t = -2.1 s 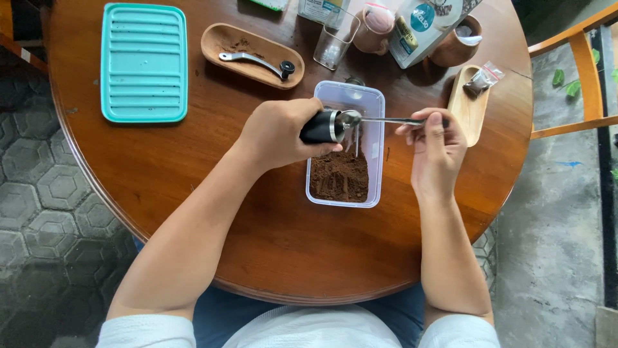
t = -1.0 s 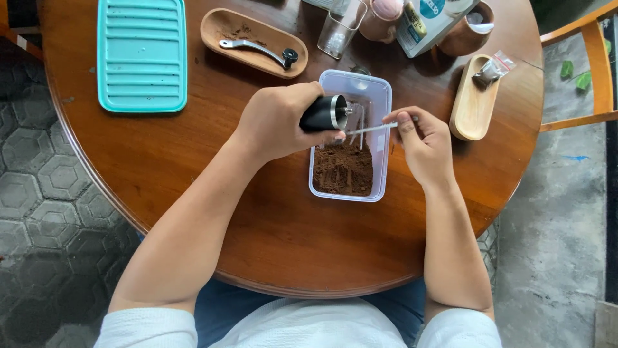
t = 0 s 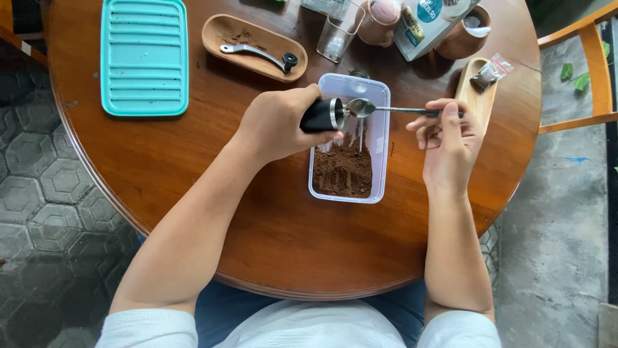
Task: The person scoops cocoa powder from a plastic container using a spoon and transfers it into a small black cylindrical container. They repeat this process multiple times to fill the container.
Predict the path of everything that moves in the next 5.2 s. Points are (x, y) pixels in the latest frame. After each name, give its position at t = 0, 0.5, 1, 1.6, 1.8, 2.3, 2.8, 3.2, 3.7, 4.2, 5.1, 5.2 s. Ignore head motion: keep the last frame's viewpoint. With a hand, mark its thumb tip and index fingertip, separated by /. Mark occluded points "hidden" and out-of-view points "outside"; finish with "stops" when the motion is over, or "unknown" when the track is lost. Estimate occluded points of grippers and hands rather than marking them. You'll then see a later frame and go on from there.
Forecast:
long metal spoon: (402, 110) (384, 114) (401, 108) (387, 130) (387, 130) (408, 110) (379, 117) (378, 116) (380, 123) (360, 144) (391, 124) (400, 115)
right hand: (454, 104)/(434, 108) (419, 122)/(403, 112) (441, 109)/(424, 103) (414, 115)/(398, 121) (414, 115)/(398, 122) (448, 107)/(436, 106) (413, 124)/(395, 114) (418, 123)/(401, 114) (404, 116)/(392, 114) (381, 136)/(369, 136) (418, 118)/(403, 119) (431, 115)/(419, 114)

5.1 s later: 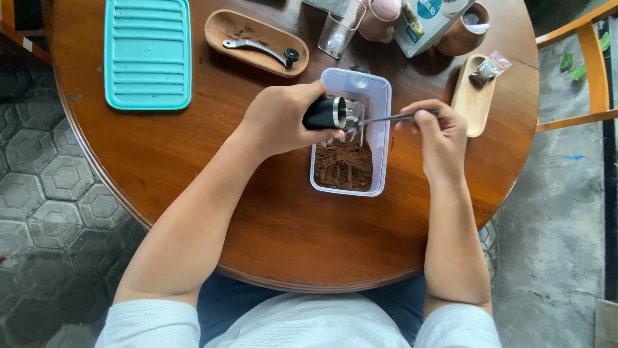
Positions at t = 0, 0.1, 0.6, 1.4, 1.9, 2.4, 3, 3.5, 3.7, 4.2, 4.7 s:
long metal spoon: (390, 119) (399, 109) (386, 107) (373, 130) (372, 131) (387, 124) (398, 106) (391, 107) (383, 107) (400, 101) (369, 134)
right hand: (417, 113)/(402, 114) (430, 109)/(418, 109) (419, 113)/(405, 104) (402, 118)/(389, 119) (397, 119)/(383, 123) (415, 110)/(401, 115) (436, 106)/(423, 106) (426, 109)/(413, 104) (416, 117)/(403, 105) (440, 103)/(422, 99) (392, 120)/(379, 123)

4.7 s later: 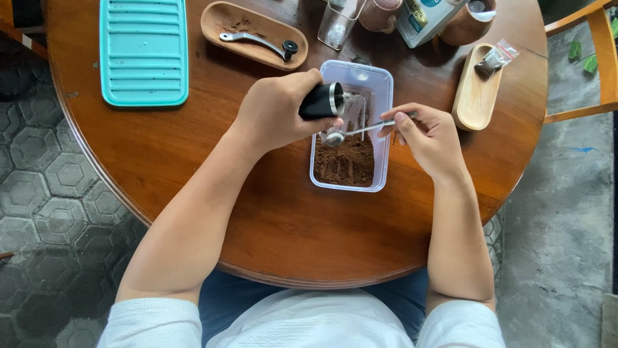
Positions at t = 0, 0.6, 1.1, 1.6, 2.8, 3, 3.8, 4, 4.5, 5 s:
long metal spoon: (371, 128) (397, 108) (397, 101) (386, 103) (369, 130) (372, 126) (388, 120) (407, 105) (394, 102) (388, 107)
left hand: (333, 124)/(319, 91) (332, 125)/(319, 91) (338, 131)/(325, 96) (340, 131)/(326, 95) (334, 126)/(320, 92) (334, 126)/(319, 93) (334, 127)/(321, 94) (336, 129)/(323, 97) (338, 133)/(327, 98) (338, 134)/(328, 100)
right hand: (395, 113)/(381, 116) (430, 97)/(414, 102) (436, 99)/(422, 98) (420, 118)/(405, 109) (392, 115)/(379, 119) (398, 111)/(383, 115) (418, 104)/(403, 111) (445, 96)/(430, 101) (434, 105)/(420, 90) (424, 114)/(410, 97)

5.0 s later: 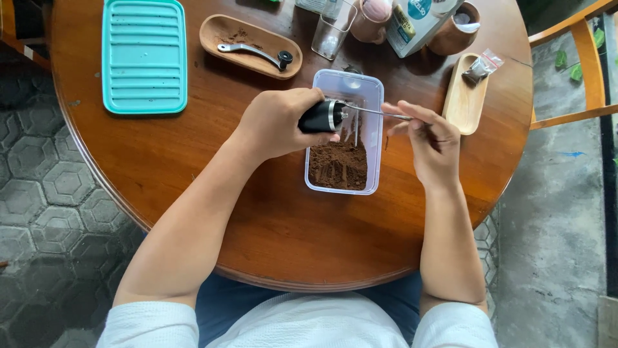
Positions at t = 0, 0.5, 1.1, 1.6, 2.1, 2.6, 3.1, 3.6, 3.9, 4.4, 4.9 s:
black cylindrical grinder: (319, 116) (314, 110) (315, 112) (315, 115) (317, 116) (317, 116) (301, 91) (306, 98) (316, 109) (315, 111) (317, 115)
long metal spoon: (379, 113) (373, 125) (361, 137) (388, 118) (384, 111) (377, 112) (380, 119) (363, 134) (369, 131) (394, 112) (383, 110)
left hand: (331, 139)/(322, 106) (330, 133)/(315, 99) (335, 135)/(318, 101) (329, 138)/(316, 105) (329, 139)/(317, 108) (331, 138)/(319, 106) (313, 103)/(317, 101) (327, 112)/(316, 100) (332, 129)/(316, 101) (328, 133)/(314, 102) (331, 136)/(318, 104)
right hand: (412, 119)/(399, 103) (399, 113)/(386, 118) (385, 124)/(370, 130) (420, 108)/(404, 112) (424, 107)/(408, 108) (420, 121)/(402, 109) (408, 109)/(396, 112) (386, 120)/(375, 125) (392, 113)/(375, 121) (436, 102)/(417, 108) (418, 113)/(403, 109)

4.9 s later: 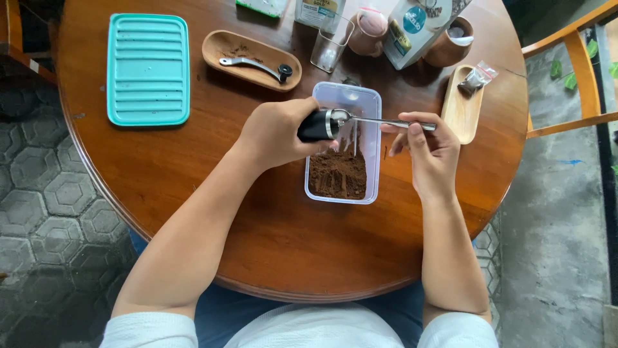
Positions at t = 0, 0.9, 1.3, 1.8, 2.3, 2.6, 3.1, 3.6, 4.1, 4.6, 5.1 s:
long metal spoon: (381, 121) (360, 142) (360, 145) (397, 120) (380, 120) (377, 123) (359, 145) (365, 146) (387, 130) (372, 122) (404, 109)
right hand: (415, 124)/(401, 119) (384, 137)/(371, 135) (384, 136)/(370, 137) (428, 120)/(416, 118) (407, 125)/(397, 117) (406, 130)/(390, 122) (388, 132)/(374, 134) (391, 133)/(376, 136) (416, 121)/(401, 123) (404, 130)/(388, 123) (441, 114)/(424, 110)

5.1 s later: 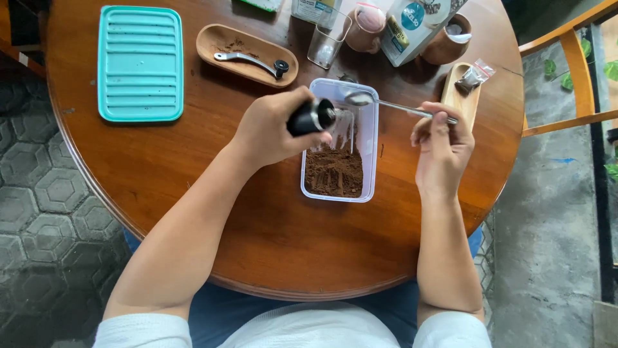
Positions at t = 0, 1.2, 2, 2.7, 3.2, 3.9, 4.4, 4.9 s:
long metal spoon: (402, 108) (367, 135) (370, 121) (353, 136) (361, 138) (391, 119) (372, 122) (361, 131)
right hand: (439, 114)/(422, 110) (395, 122)/(379, 126) (411, 128)/(399, 112) (371, 133)/(359, 134) (382, 128)/(368, 129) (427, 117)/(411, 121) (403, 130)/(390, 118) (384, 124)/(371, 127)

